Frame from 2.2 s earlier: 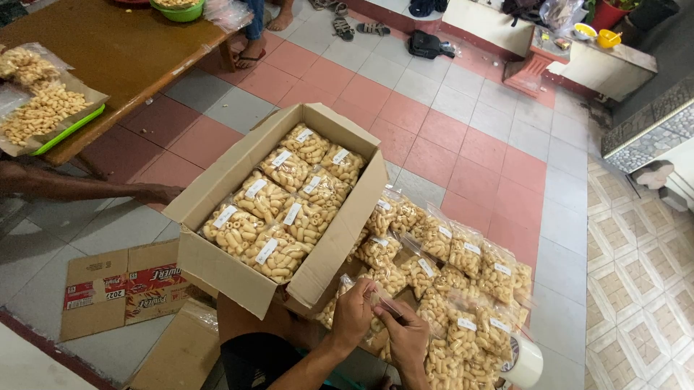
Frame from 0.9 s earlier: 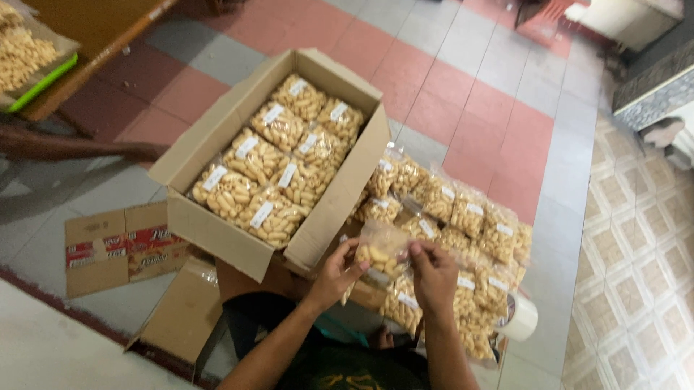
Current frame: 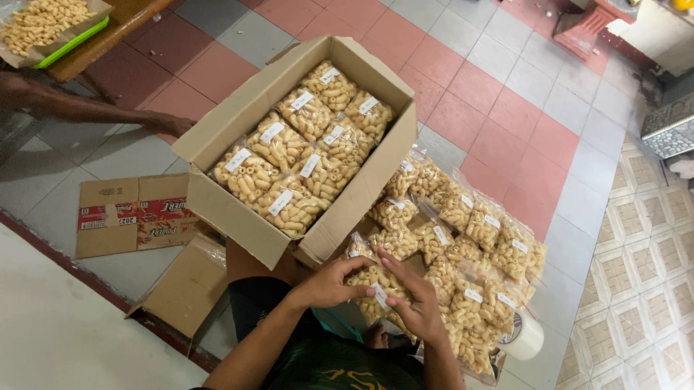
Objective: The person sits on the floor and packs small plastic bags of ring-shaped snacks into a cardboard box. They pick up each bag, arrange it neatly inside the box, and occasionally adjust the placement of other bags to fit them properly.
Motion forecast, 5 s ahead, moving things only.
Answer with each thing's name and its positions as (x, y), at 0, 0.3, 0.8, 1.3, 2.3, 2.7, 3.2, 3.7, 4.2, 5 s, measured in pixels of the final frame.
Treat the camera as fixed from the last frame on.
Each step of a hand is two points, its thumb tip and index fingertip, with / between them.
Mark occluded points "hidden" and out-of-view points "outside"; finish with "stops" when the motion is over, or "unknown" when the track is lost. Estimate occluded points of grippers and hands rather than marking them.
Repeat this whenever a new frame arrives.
open cardboard box: (301, 149) (301, 149) (301, 149) (301, 149) (301, 149) (301, 149) (301, 149) (306, 147) (311, 149) (316, 151)
labeled clear bag of snacks: (377, 291) (395, 277) (383, 258) (412, 215) (226, 164) (203, 166) (220, 171) (229, 170) (236, 171) (236, 171)
left hand: (374, 291)/(382, 274) (385, 271)/(392, 256) (368, 252)/(373, 238) (358, 277)/(367, 236) (251, 206)/(223, 175) (252, 205)/(232, 176) (209, 194)/(189, 173) (209, 165)/(195, 148) (210, 168)/(200, 149) (226, 169)/(219, 171)
right hand: (385, 298)/(382, 259) (414, 298)/(405, 248) (368, 284)/(413, 244) (404, 243)/(443, 196) (251, 178)/(249, 134) (232, 194)/(211, 157) (232, 192)/(221, 156) (237, 191)/(225, 160) (243, 188)/(250, 161) (267, 213)/(260, 165)

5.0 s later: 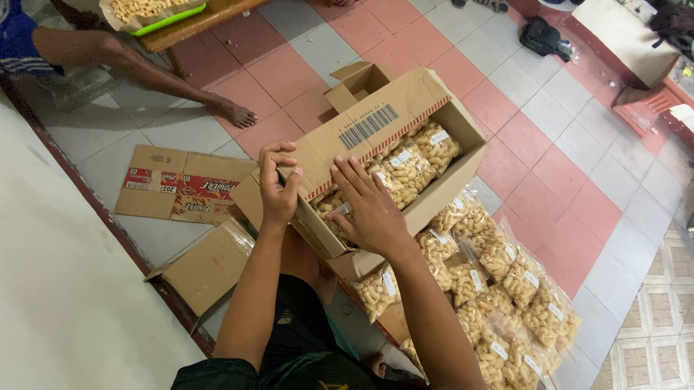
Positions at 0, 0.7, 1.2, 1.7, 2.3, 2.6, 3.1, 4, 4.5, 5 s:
open cardboard box: (380, 168) (380, 171) (365, 166) (375, 167) (375, 167) (375, 167) (375, 167) (375, 167) (364, 155) (368, 159)
left hand: (298, 166)/(292, 167) (313, 168)/(295, 148) (272, 129)/(253, 116) (371, 156)/(349, 104) (355, 183)/(335, 141) (354, 184)/(336, 141) (374, 182)/(346, 167) (412, 225)/(420, 195) (386, 231)/(409, 219) (389, 234)/(419, 218)
right hand: (325, 217)/(330, 170) (365, 197)/(358, 190) (400, 229)/(395, 223) (462, 243)/(461, 236) (483, 265)/(482, 257) (524, 291)/(526, 285) (544, 305)/(546, 299) (554, 326)/(557, 319) (500, 288)/(503, 281) (439, 213)/(472, 215)

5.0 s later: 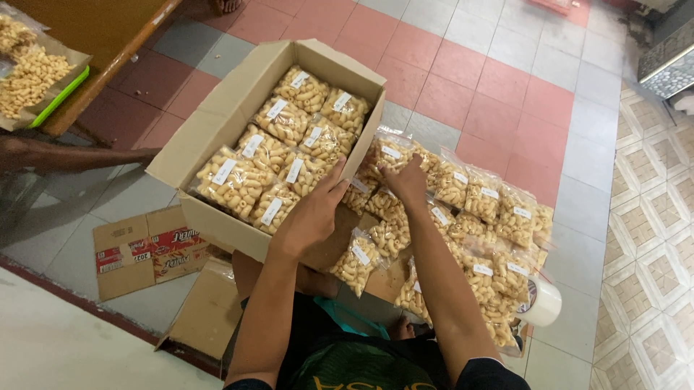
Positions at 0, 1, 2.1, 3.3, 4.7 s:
labeled clear bag of snacks: hidden hidden hidden (445, 234) (406, 277)
labeled clear bag of snacks: (390, 156) (429, 202) stops
left hand: (325, 210)/(346, 184) (330, 204)/(347, 181) (330, 207)/(347, 183) (417, 264)/(414, 218) (413, 255)/(421, 249)
right hand: (379, 169)/(412, 157) (347, 209)/(351, 183) (375, 177)/(373, 148) (429, 262)/(443, 248) (423, 263)/(428, 249)

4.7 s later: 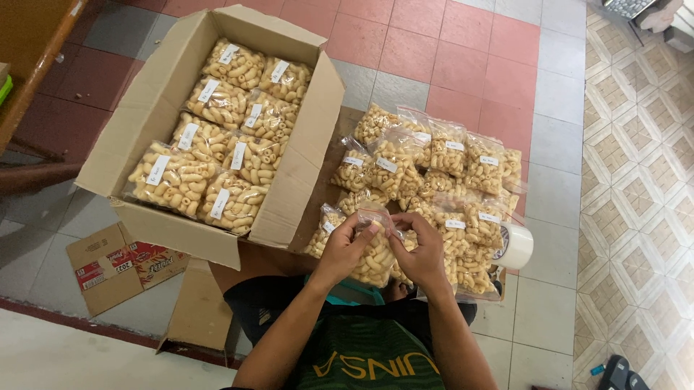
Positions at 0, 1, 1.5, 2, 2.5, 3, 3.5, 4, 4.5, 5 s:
labeled clear bag of snacks: (372, 249) (375, 251) (376, 250) (378, 248) (377, 250) (378, 248) (377, 243) (375, 241) (383, 237) (373, 229)
left hand: (375, 227)/(383, 218) (366, 225)/(371, 229) (366, 224)/(373, 225) (363, 219)/(371, 221) (365, 222)/(372, 223) (360, 223)/(371, 226) (364, 227)/(375, 224) (365, 226)/(375, 217) (372, 228)/(375, 213) (366, 230)/(368, 213)
right hand: (387, 232)/(391, 218) (393, 226)/(390, 224) (390, 227)/(393, 227) (378, 237)/(394, 212) (380, 237)/(395, 219) (396, 229)/(398, 221) (404, 231)/(397, 227) (404, 232)/(398, 228) (410, 220)/(406, 221) (382, 217)/(394, 191)

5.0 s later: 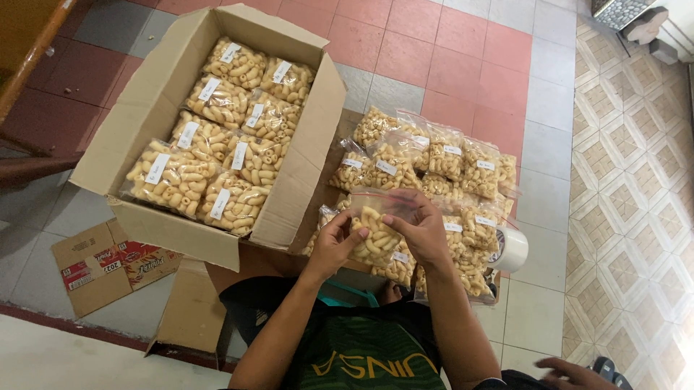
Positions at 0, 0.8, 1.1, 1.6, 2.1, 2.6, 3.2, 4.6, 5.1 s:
labeled clear bag of snacks: (374, 230) (362, 244) (364, 237) (364, 240) (367, 244) (357, 243) (358, 247) (370, 241) (373, 248)
left hand: (368, 230)/(369, 214) (352, 223)/(361, 218) (355, 225)/(361, 221) (348, 220)/(359, 221) (347, 220)/(362, 221) (338, 216)/(352, 221) (343, 216)/(352, 216) (363, 223)/(371, 220) (373, 222)/(380, 217)
right hand: (384, 218)/(395, 192) (368, 225)/(373, 209) (386, 219)/(382, 219) (386, 224)/(384, 221) (386, 227)/(390, 224) (365, 239)/(374, 218) (358, 242)/(367, 225) (401, 215)/(397, 211) (385, 232)/(392, 220)

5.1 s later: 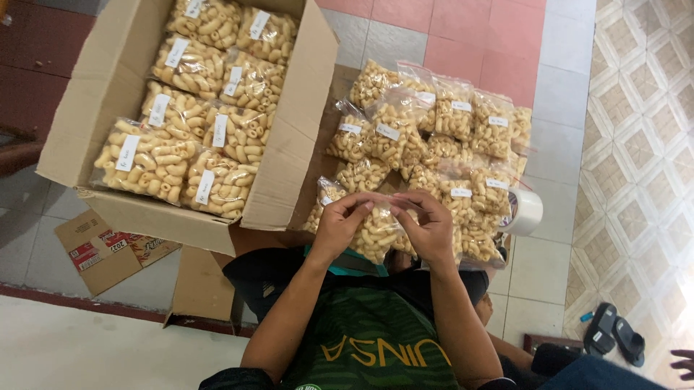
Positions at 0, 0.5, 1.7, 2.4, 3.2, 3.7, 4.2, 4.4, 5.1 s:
labeled clear bag of snacks: (376, 227) (386, 244) (399, 220) (338, 196) (166, 104) (159, 106) (153, 107) (165, 76) (163, 82)
left hand: (374, 200)/(382, 194) (388, 215)/(398, 209) (391, 236)/(380, 190) (332, 215)/(317, 184) (130, 155)/(98, 126) (167, 146)/(118, 118) (164, 148)/(120, 118) (163, 152)/(126, 113) (165, 155)/(127, 115)
right hand: (388, 209)/(395, 195) (395, 238)/(392, 236) (430, 221)/(416, 214) (345, 209)/(355, 180) (164, 87)/(160, 61) unknown

